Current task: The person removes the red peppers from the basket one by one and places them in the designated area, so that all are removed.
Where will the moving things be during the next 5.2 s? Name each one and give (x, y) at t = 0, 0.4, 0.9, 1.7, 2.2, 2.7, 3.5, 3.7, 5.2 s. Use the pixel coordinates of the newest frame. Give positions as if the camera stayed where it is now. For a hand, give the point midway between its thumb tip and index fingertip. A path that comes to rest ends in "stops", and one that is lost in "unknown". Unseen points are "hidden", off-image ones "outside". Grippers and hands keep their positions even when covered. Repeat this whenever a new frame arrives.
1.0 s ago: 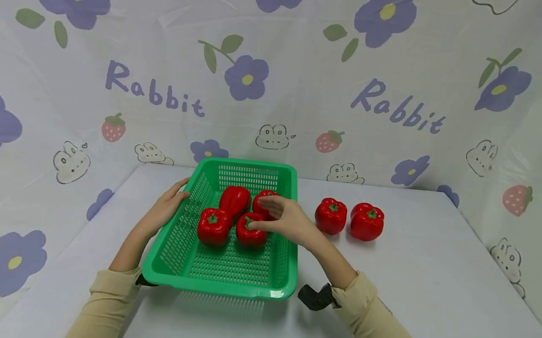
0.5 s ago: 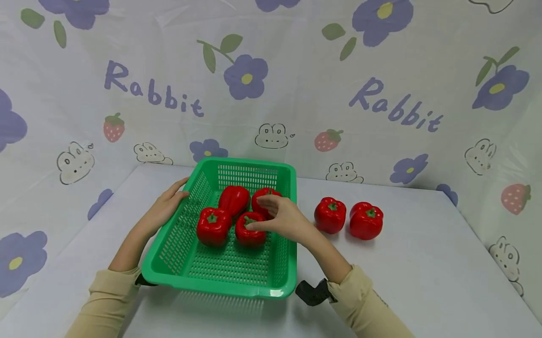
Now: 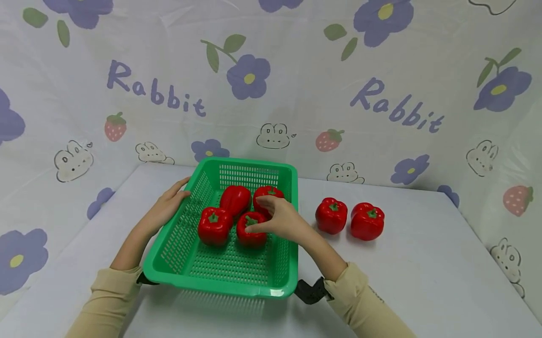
red bell pepper: (252, 231) (252, 231) (252, 230) (249, 231) (248, 231) (245, 230) (251, 217) (259, 212) (365, 187)
right hand: (258, 209) (258, 212) (258, 217) (255, 220) (255, 222) (254, 219) (262, 207) (270, 202) (372, 179)

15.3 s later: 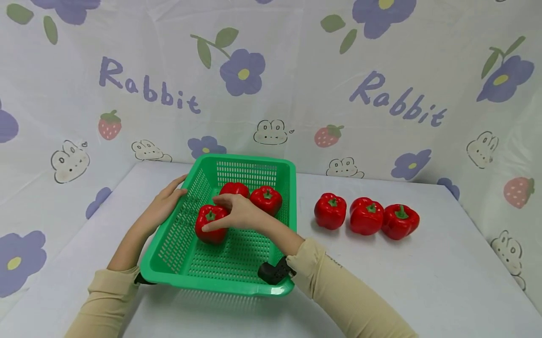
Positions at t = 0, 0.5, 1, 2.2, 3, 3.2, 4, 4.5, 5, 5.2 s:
red bell pepper: (212, 224) (213, 224) (210, 216) (243, 182) (301, 188) (312, 195) (327, 225) (328, 237) (329, 242) (329, 243)
right hand: (220, 208) (222, 213) (220, 207) (252, 177) (307, 183) (317, 187) (332, 214) (332, 223) (331, 229) (331, 229)

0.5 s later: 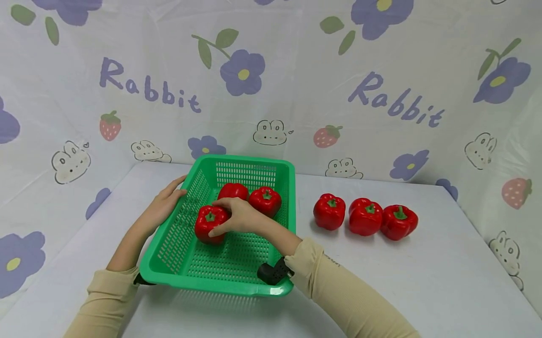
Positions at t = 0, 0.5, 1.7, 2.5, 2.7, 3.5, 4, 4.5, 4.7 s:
red bell pepper: (212, 224) (209, 216) (242, 181) (300, 188) (311, 195) (326, 225) (326, 237) (328, 242) (328, 243)
right hand: (221, 213) (219, 207) (251, 176) (306, 183) (316, 187) (331, 214) (331, 224) (330, 229) (330, 229)

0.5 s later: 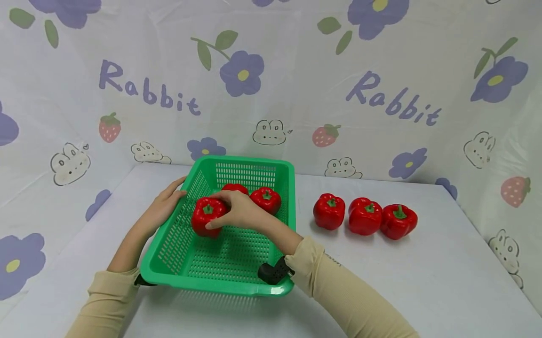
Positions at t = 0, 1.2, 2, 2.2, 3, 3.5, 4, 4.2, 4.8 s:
red bell pepper: (209, 217) (242, 182) (299, 188) (310, 195) (325, 225) (325, 237) (326, 243) stops
right hand: (219, 208) (251, 177) (306, 183) (315, 187) (330, 214) (331, 223) (330, 229) stops

